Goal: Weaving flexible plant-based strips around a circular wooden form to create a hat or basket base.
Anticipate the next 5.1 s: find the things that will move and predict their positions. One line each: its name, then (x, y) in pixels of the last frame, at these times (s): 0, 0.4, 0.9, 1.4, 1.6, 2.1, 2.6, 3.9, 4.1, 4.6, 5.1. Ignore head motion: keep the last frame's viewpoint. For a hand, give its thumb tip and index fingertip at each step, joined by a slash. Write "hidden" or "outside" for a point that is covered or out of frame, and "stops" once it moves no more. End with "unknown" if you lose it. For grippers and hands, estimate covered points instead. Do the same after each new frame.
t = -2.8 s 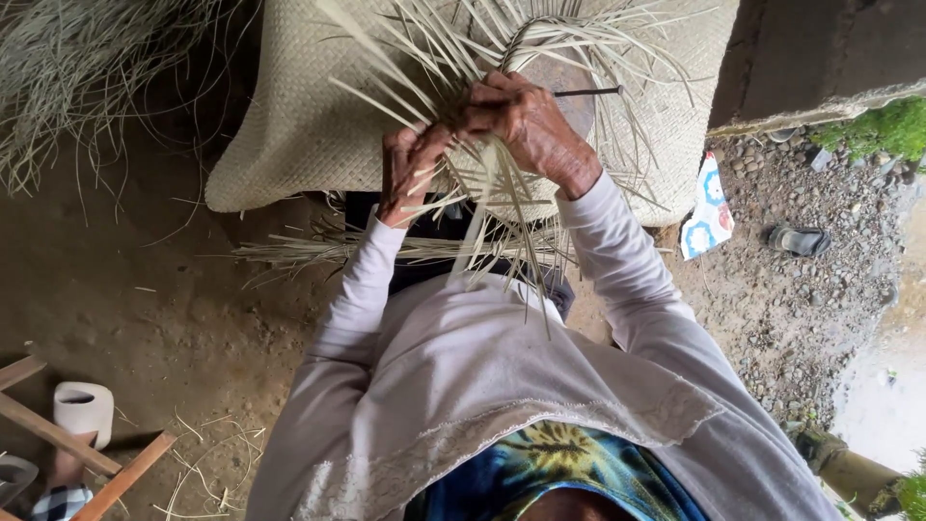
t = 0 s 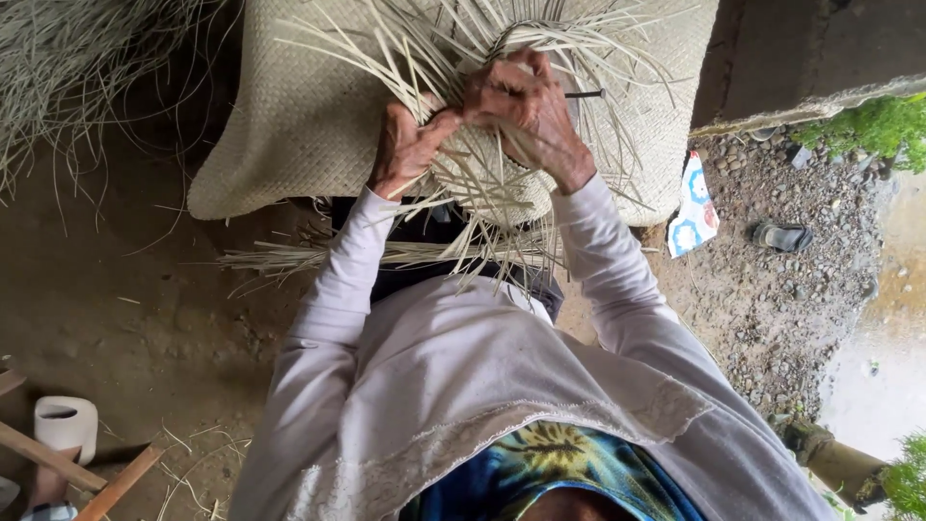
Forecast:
left hand: (451, 118)/(454, 110) (435, 112)/(438, 97) (452, 117)/(455, 113) (455, 105)/(453, 103) (458, 105)/(450, 110) (464, 112)/(447, 111) (468, 123)/(461, 104) (435, 96)/(451, 93) (407, 83)/(459, 101) (437, 99)/(463, 91) (472, 95)/(472, 87)
right hand: (460, 106)/(468, 112) (462, 94)/(470, 98) (448, 79)/(465, 77) (461, 75)/(471, 79) (458, 81)/(472, 80) (462, 74)/(469, 75) (473, 109)/(485, 113) (494, 125)/(487, 129) (515, 91)/(507, 94) (505, 68)/(523, 80) outside

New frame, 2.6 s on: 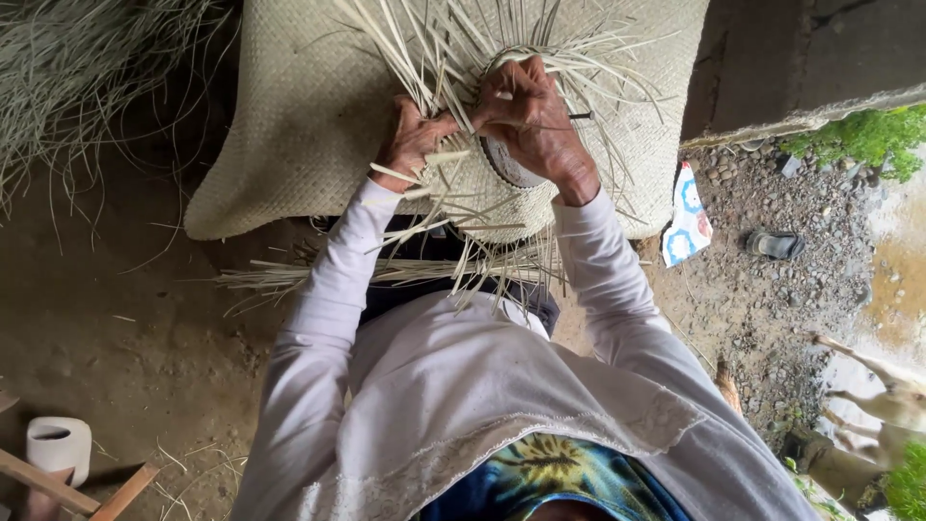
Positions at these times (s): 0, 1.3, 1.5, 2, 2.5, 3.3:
partly woven straw hat with loose strips: (483, 142) (491, 141) (492, 144) (490, 142) (479, 148) (464, 167)
left hand: (461, 137)/(455, 119) (429, 112)/(445, 109) (402, 99)/(453, 116) (430, 114)/(456, 107) (465, 111)/(465, 103) (176, 92)/(207, 72)
right hand: (465, 126)/(476, 129) (486, 141)/(479, 145) (506, 108)/(498, 111) (495, 86)/(513, 98) (445, 11)/outside (496, 240)/(465, 256)

